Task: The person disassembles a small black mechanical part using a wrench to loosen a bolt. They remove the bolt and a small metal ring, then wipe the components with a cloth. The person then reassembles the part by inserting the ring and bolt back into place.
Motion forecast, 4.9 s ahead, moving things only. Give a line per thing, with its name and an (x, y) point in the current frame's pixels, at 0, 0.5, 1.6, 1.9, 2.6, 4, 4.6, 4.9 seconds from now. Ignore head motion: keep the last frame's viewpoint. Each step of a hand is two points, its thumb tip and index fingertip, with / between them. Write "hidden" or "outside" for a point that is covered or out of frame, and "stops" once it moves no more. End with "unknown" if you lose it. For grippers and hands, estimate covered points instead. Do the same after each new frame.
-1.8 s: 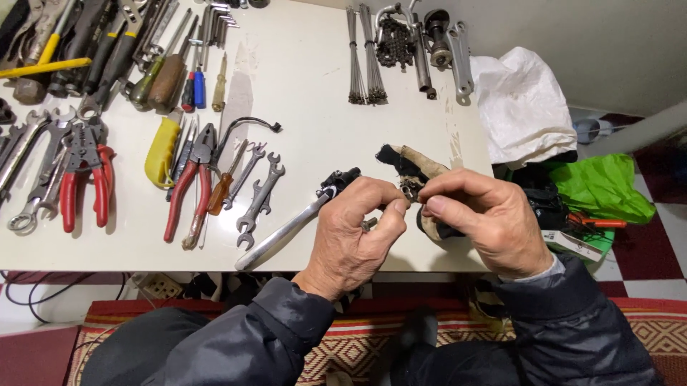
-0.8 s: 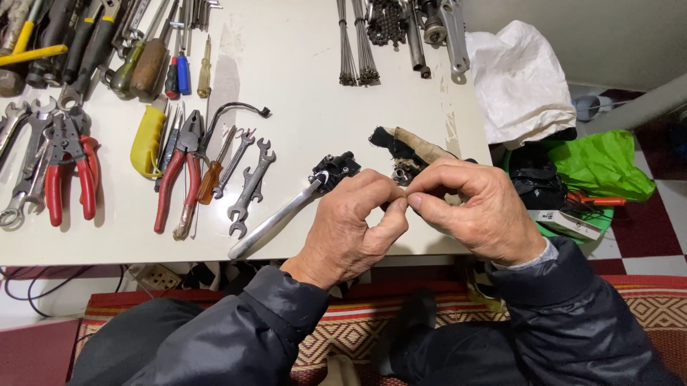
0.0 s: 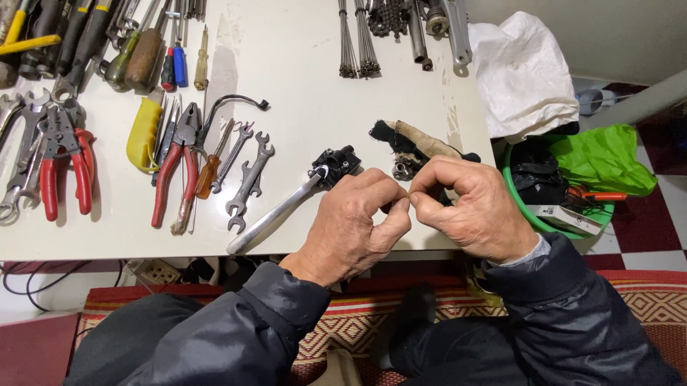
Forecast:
left hand: (406, 198)/(398, 212) (406, 193)/(402, 206) (404, 197)/(409, 211) (405, 197)/(410, 211) (405, 199)/(412, 211) (390, 205)/(399, 214) stops

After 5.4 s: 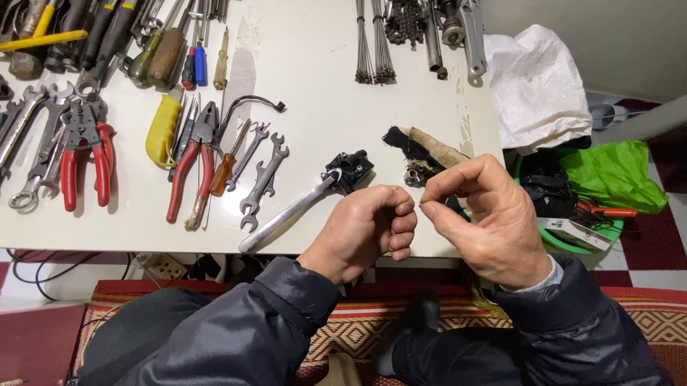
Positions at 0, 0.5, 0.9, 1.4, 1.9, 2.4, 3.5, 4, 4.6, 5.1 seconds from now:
left hand: (401, 203)/(406, 212) (395, 197)/(386, 213) (398, 195)/(390, 212) (409, 204)/(406, 213) (413, 207)/(426, 212) (424, 214)/(434, 221) (420, 215)/(429, 224) (399, 207)/(400, 221) (404, 206)/(407, 219) (411, 209)/(413, 224)

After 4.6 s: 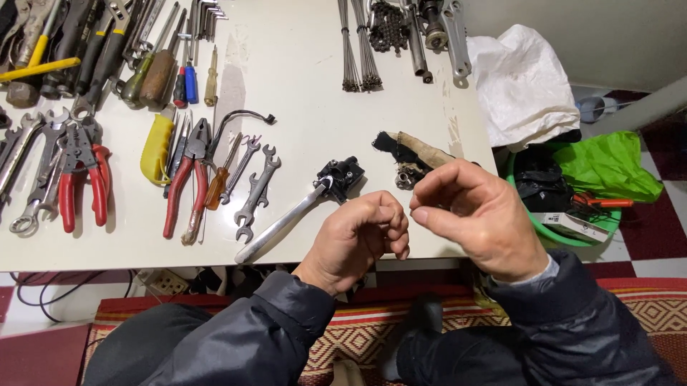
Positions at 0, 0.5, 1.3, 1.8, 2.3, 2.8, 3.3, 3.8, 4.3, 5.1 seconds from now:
left hand: (391, 213)/(394, 225) (398, 215)/(401, 229) (395, 222)/(401, 230) stops
right hand: (414, 213)/(418, 196) (414, 216)/(416, 202) (418, 220)/(415, 210) (417, 220)/(421, 212) (421, 220)/(425, 209) (417, 219)/(421, 211) (417, 220)/(425, 211) stops

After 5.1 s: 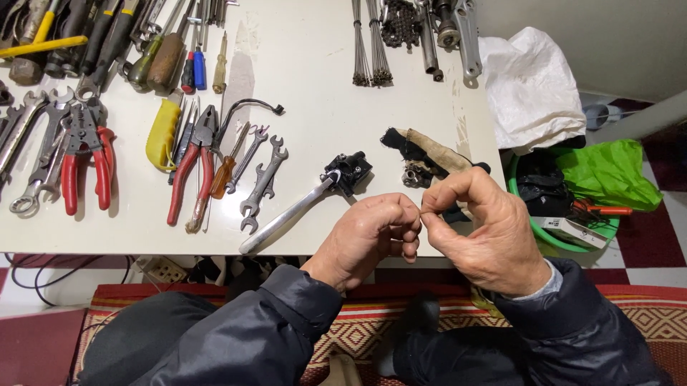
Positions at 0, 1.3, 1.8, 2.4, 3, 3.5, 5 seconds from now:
left hand: (407, 220)/(411, 226) (401, 210)/(399, 223) (392, 207)/(391, 221) (395, 211)/(390, 224) (401, 211)/(396, 225) (403, 212)/(402, 224) (407, 214)/(409, 226)
right hand: (428, 215)/(438, 206) (434, 209)/(456, 194) (435, 208)/(456, 193) (429, 208)/(448, 195) (421, 209)/(437, 190) (418, 208)/(432, 194) (424, 214)/(430, 202)

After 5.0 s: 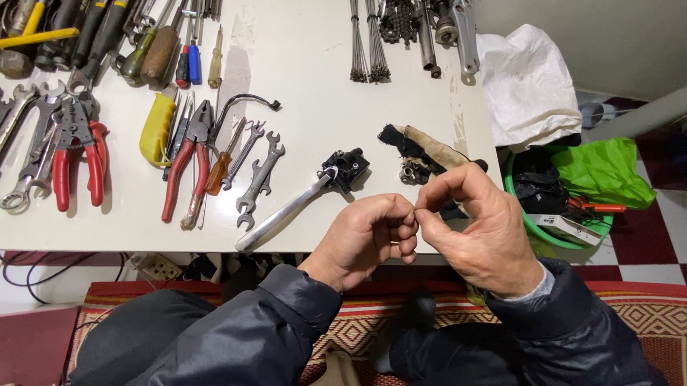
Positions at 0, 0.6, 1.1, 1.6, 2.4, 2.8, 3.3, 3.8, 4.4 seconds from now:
beige and black cloth: (429, 149) (429, 149) (442, 165) (449, 159) (424, 190) (433, 212) (434, 213) (432, 216) (440, 233)
small metal bolt: hidden hidden (375, 202) (371, 203) hidden hidden hidden hidden (423, 209)
left hand: (405, 212)/(407, 225) (402, 208)/(404, 220) (381, 226)/(376, 220) (365, 217)/(355, 206) (421, 208)/(423, 201) (427, 208)/(429, 202) (422, 212)/(420, 214) (421, 217)/(421, 215) (423, 209)/(425, 200)
right hand: (422, 212)/(428, 201) (424, 208)/(437, 194) (445, 216)/(449, 194) (464, 188)/(464, 178) (445, 199)/(442, 180) (440, 209)/(435, 189) (440, 214)/(434, 196) (441, 217)/(431, 201) (442, 202)/(435, 191)

